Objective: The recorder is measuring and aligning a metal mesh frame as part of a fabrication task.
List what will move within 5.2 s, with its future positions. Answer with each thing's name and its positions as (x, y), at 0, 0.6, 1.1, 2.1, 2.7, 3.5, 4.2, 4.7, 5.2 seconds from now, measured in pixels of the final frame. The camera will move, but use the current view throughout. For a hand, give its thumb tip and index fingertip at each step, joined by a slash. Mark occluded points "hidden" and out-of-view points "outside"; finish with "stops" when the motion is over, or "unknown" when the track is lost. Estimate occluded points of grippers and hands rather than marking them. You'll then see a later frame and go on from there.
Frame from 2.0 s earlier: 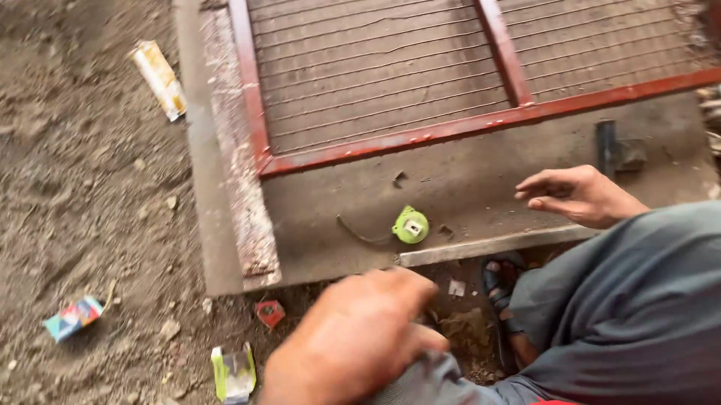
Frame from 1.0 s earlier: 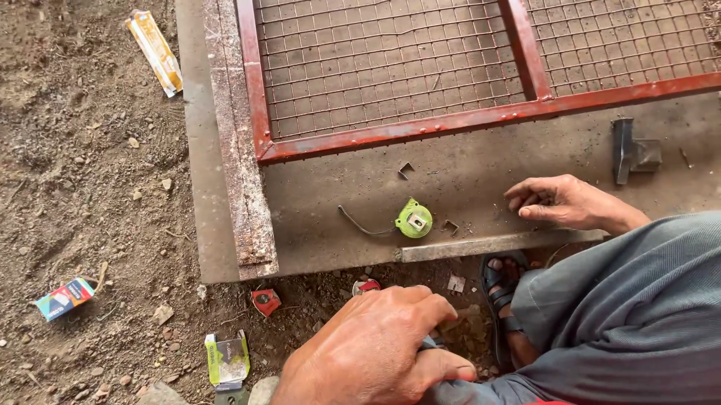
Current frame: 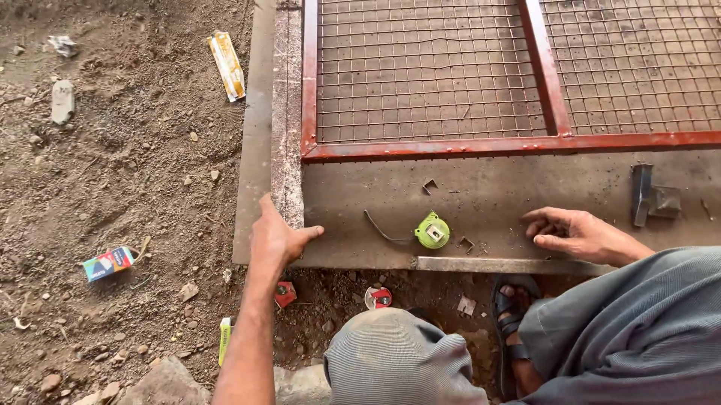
left hand: (320, 231)/(267, 199) (319, 226)/(270, 201) (314, 232)/(262, 208) (310, 238)/(254, 210) (310, 240)/(253, 211) (313, 243)/(258, 215) (305, 254)/(255, 227) unknown
right hand: (537, 240)/(524, 221) (537, 235)/(523, 218) (536, 238)/(522, 221) (537, 245)/(521, 224) (534, 245)/(517, 226) (536, 244)/(520, 225) (541, 255)/(528, 233) (539, 275)/(523, 247) (524, 305)/(516, 269)

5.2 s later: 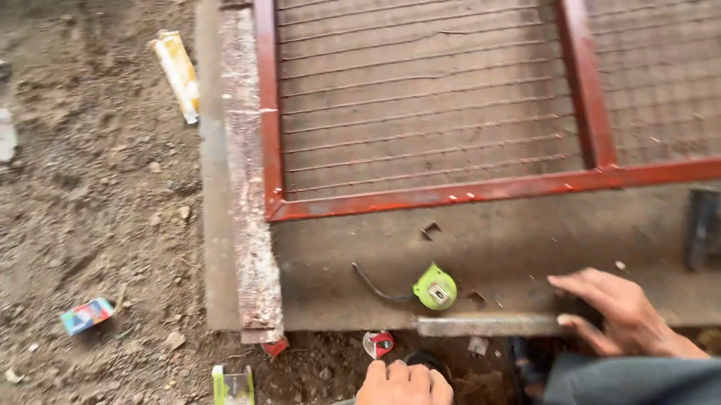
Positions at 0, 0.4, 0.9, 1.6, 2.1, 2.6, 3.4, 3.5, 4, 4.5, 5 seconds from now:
green tape measure: (436, 289) (436, 289) (436, 289) (436, 289) (436, 289) (436, 289) (436, 289) (436, 289) (436, 289) (436, 289) (497, 247)
left hand: (422, 391)/(421, 375) (425, 383)/(418, 372) outside/(456, 395) outside outside unknown
right hand: (562, 319)/(555, 279) (573, 347)/(566, 306) (546, 329)/(546, 303) outside/(630, 393) unknown

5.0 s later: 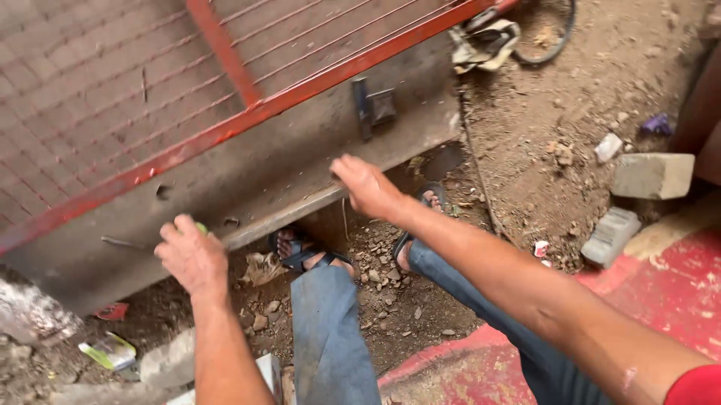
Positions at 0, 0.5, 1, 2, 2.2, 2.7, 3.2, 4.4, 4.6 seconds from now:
green tape measure: (199, 231) (456, 364) hidden outside outside outside outside hidden hidden
left hand: (211, 232)/(189, 225) (453, 366)/(413, 340) outside outside outside outside outside unknown
right hand: (345, 183)/(340, 174) (573, 303)/(574, 302) outside unknown

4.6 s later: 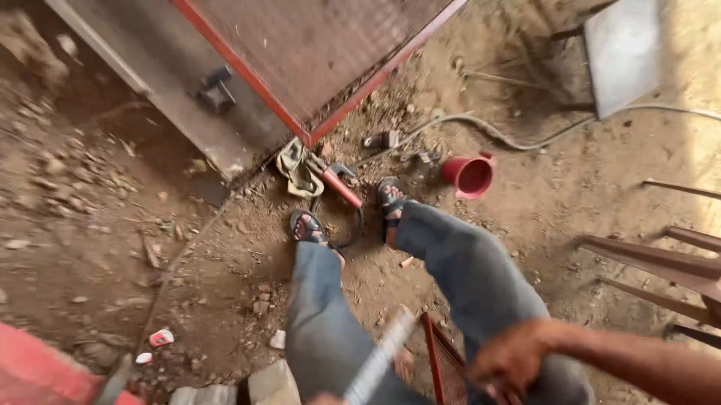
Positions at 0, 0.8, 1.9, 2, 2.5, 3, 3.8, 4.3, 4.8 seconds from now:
right hand: (499, 398)/(493, 395) (377, 135)/(373, 133) (367, 133)/(368, 132) (371, 130)/(370, 131) (381, 132)/(379, 134) (379, 135)/(379, 134) (379, 134)/(382, 134) (379, 134)/(382, 136) (382, 131)/(390, 130)

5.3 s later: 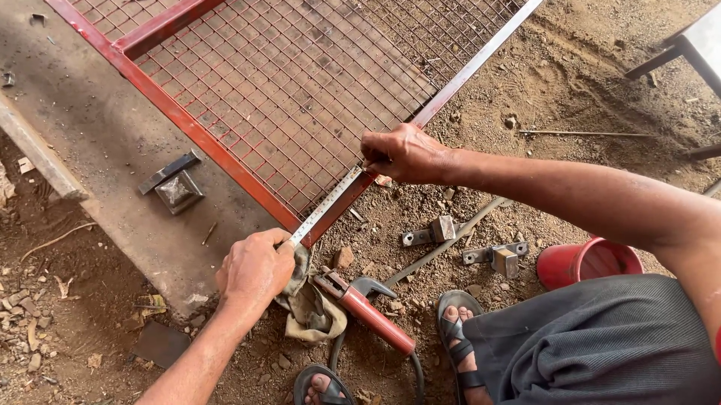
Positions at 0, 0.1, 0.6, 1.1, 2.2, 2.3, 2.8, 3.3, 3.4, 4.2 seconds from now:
green tape measure: (287, 244) (287, 245) (289, 244) (289, 245) (286, 245) (286, 246) (272, 279) (239, 277) (234, 277) (172, 275)
left hand: (288, 246)/(290, 244) (288, 247)/(290, 243) (288, 247)/(289, 243) (290, 248)/(289, 242) (288, 248)/(289, 239) (288, 248)/(289, 240) (289, 275)/(274, 278) (256, 265)/(223, 248) (257, 268)/(224, 247) (194, 241)/(184, 245)
right hand: (371, 162)/(372, 156) (370, 161)/(372, 156) (368, 163)/(374, 160) (364, 162)/(371, 161) (386, 166)/(393, 167) (391, 157)/(394, 152) (383, 158)/(377, 157) (416, 231)/(419, 232) (417, 235)/(417, 237) (288, 226)/(277, 224)

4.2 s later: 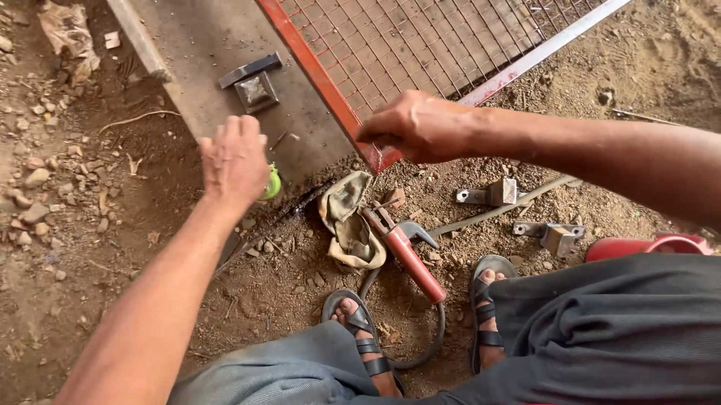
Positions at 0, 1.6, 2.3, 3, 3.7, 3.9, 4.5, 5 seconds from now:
left hand: (266, 138)/(255, 140) (274, 142)/(268, 120) (249, 96)/(249, 89) (249, 92)/(246, 86) (253, 99)/(251, 84) (251, 103)/(249, 86) (249, 101)/(245, 95) (241, 107)/(236, 99)
right hand: (371, 140)/(359, 136) (489, 184)/(492, 184) (478, 194)/(480, 188) (471, 197)/(479, 191) (483, 191)/(489, 184) (488, 177)/(475, 167) (469, 106)/(486, 90) (452, 180)/(465, 172)

